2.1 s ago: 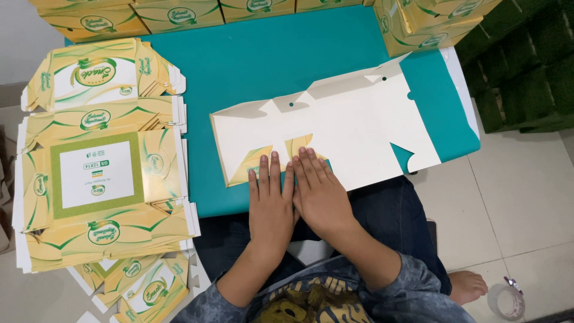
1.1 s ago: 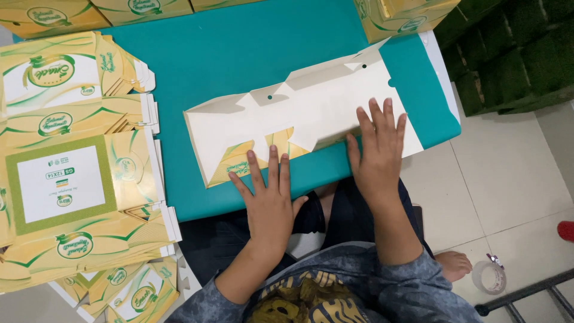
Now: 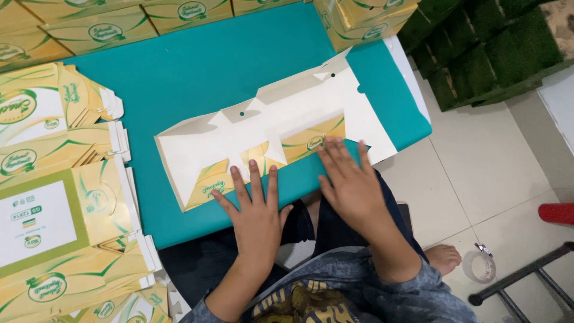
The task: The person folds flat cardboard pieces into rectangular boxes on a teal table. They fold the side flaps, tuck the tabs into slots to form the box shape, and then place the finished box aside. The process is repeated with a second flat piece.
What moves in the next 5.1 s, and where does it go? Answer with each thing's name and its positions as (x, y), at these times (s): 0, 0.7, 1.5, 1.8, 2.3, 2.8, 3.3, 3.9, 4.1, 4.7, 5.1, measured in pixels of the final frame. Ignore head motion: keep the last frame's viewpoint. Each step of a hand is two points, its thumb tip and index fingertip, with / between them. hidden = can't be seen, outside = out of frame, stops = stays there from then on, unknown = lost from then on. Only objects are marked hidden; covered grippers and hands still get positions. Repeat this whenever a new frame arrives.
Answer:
yellow cardboard snack box: (271, 133) (266, 128) (262, 129) (266, 133) (258, 125) (246, 96) (234, 95) (234, 92) (235, 91) (232, 93) (228, 93)
left hand: (289, 204)/(274, 164) (351, 188)/(337, 136) (345, 189)/(338, 136) (346, 190)/(338, 140) (321, 154)/(327, 134) (288, 115)/(293, 107) (284, 104)/(285, 92) (284, 107)/(285, 95) (287, 107)/(286, 95) (236, 117)/(221, 98) (224, 130)/(220, 108)
right hand: (322, 175)/(321, 143) (360, 136)/(363, 118) (340, 136)/(349, 111) (348, 135)/(366, 104) (343, 131)/(349, 110) (322, 113)/(319, 100) (314, 90)/(309, 76) (305, 94)/(295, 78) (303, 97)/(291, 84) (301, 101)/(288, 89) (294, 104)/(284, 88)

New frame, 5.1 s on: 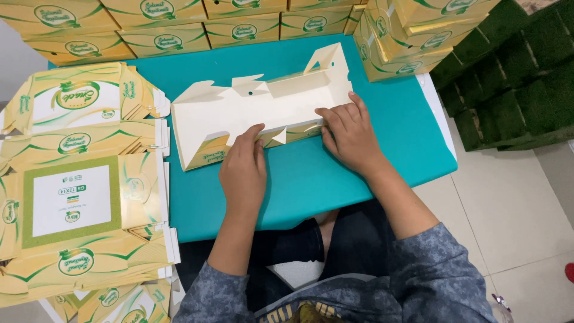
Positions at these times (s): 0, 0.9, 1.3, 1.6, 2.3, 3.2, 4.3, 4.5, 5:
yellow cardboard snack box: (265, 108) (264, 105) (273, 97) (266, 103) (278, 93) (298, 101) (264, 84) (265, 73) (300, 70)
left hand: (257, 141)/(256, 120) (285, 138)/(291, 133) (283, 135)/(290, 132) (279, 138)/(284, 134) (295, 138)/(305, 132) (283, 142)/(285, 140) (289, 129)/(289, 113) (270, 118)/(270, 106) (277, 103)/(280, 98)
right hand: (324, 124)/(317, 108) (319, 127)/(307, 107) (315, 133)/(302, 115) (316, 135)/(304, 118) (316, 135)/(305, 116) (348, 121)/(343, 101) (323, 116)/(308, 103) (307, 107)/(296, 84) (310, 75)/(310, 47)

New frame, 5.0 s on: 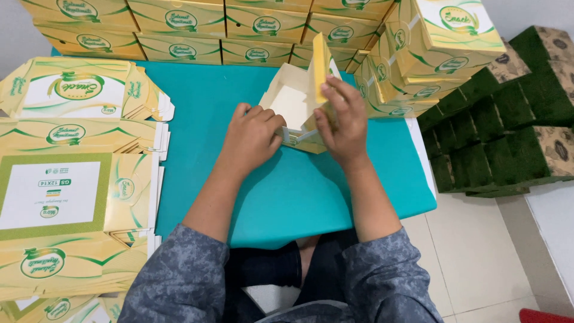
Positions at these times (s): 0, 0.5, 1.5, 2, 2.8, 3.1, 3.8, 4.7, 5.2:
yellow cardboard snack box: (303, 103) (293, 97) (294, 101) (294, 101) (289, 102) (291, 101) (295, 101) (287, 115) (291, 124)
left hand: (275, 130)/(279, 126) (265, 131)/(267, 122) (264, 134)/(266, 130) (264, 133)/(266, 129) (252, 131)/(245, 124) (259, 131)/(253, 125) (273, 131)/(270, 128) (218, 94)/(226, 85) (236, 98)/(245, 99)
right hand: (313, 110)/(316, 85) (355, 98)/(352, 74) (297, 127)/(300, 121) (287, 131)/(289, 123) (284, 132)/(279, 110) (283, 132)/(279, 111) (286, 132)/(282, 111) (343, 102)/(366, 89) (362, 94)/(349, 83)

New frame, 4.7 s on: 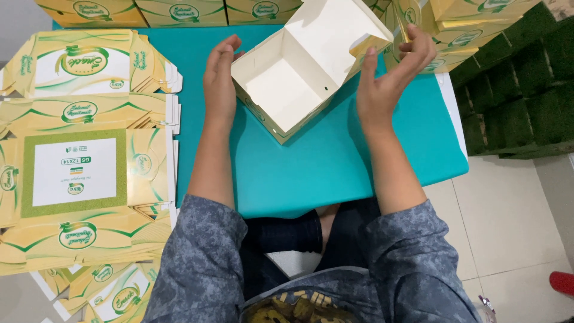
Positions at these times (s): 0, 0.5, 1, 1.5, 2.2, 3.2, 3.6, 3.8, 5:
yellow cardboard snack box: (303, 72) (308, 82) (302, 82) (309, 78) (304, 75) (300, 69) (299, 63) (301, 64) (302, 54)
left hand: (227, 51)/(235, 41) (247, 53)/(257, 55) (261, 66)/(261, 47) (268, 71)/(256, 31) (262, 72)/(252, 33) (257, 65)/(252, 29) (249, 82)/(260, 44) (258, 70)/(262, 43) (263, 76)/(262, 69)
right hand: (367, 54)/(395, 36) (390, 42)/(373, 32) (369, 62)/(392, 20) (349, 70)/(366, 30) (350, 76)/(360, 35) (344, 70)/(358, 28) (338, 86)/(339, 46) (337, 90)/(338, 44) (338, 78)/(335, 70)

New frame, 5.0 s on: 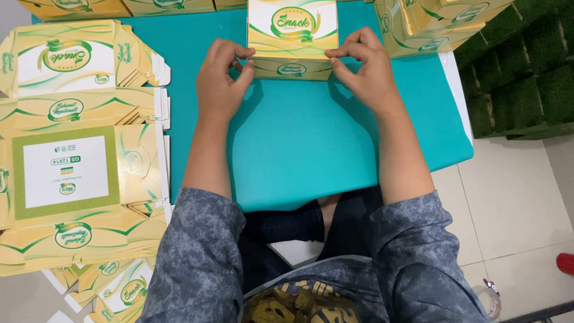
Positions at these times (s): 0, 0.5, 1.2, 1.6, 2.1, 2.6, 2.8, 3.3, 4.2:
yellow cardboard snack box: (292, 39) (291, 29) outside outside hidden hidden hidden hidden hidden
left hand: (252, 64)/(250, 56) (259, 55)/(250, 40) (241, 40)/(248, 39) (250, 41)/(253, 40) (257, 44)/(259, 42) (265, 92)/(261, 74) (253, 169)/(248, 142) (121, 252)/(89, 184) unknown
right hand: (332, 62)/(328, 54) (321, 72)/(328, 28) (380, 47)/outside outside outside (281, 156)/(279, 129) (280, 152)/(277, 127) (285, 145)/(283, 124) (290, 150)/(292, 122)

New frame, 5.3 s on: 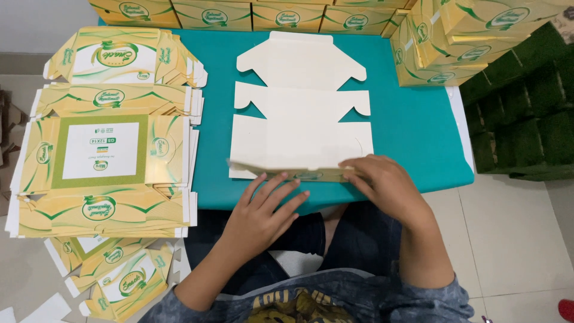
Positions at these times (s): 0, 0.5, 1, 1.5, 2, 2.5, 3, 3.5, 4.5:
flat yellow cardboard snack box blank: (301, 117) (301, 108) (303, 115) (298, 112) (301, 115) (300, 113) (302, 111) (303, 111) (313, 124)
left hand: (298, 212)/(305, 191) (313, 206)/(298, 162) (302, 201)/(298, 166) (286, 216)/(271, 168) (287, 210)/(273, 167) (283, 207)/(274, 167) (287, 207)/(273, 166) (283, 192)/(281, 164) (294, 162)/(294, 136)
right hand: (349, 180)/(341, 165) (298, 191)/(301, 158) (301, 193)/(298, 159) (325, 187)/(341, 157) (316, 186)/(323, 156) (297, 190)/(308, 156) (322, 180)/(337, 149) (329, 168)/(327, 156) (304, 180)/(305, 149)

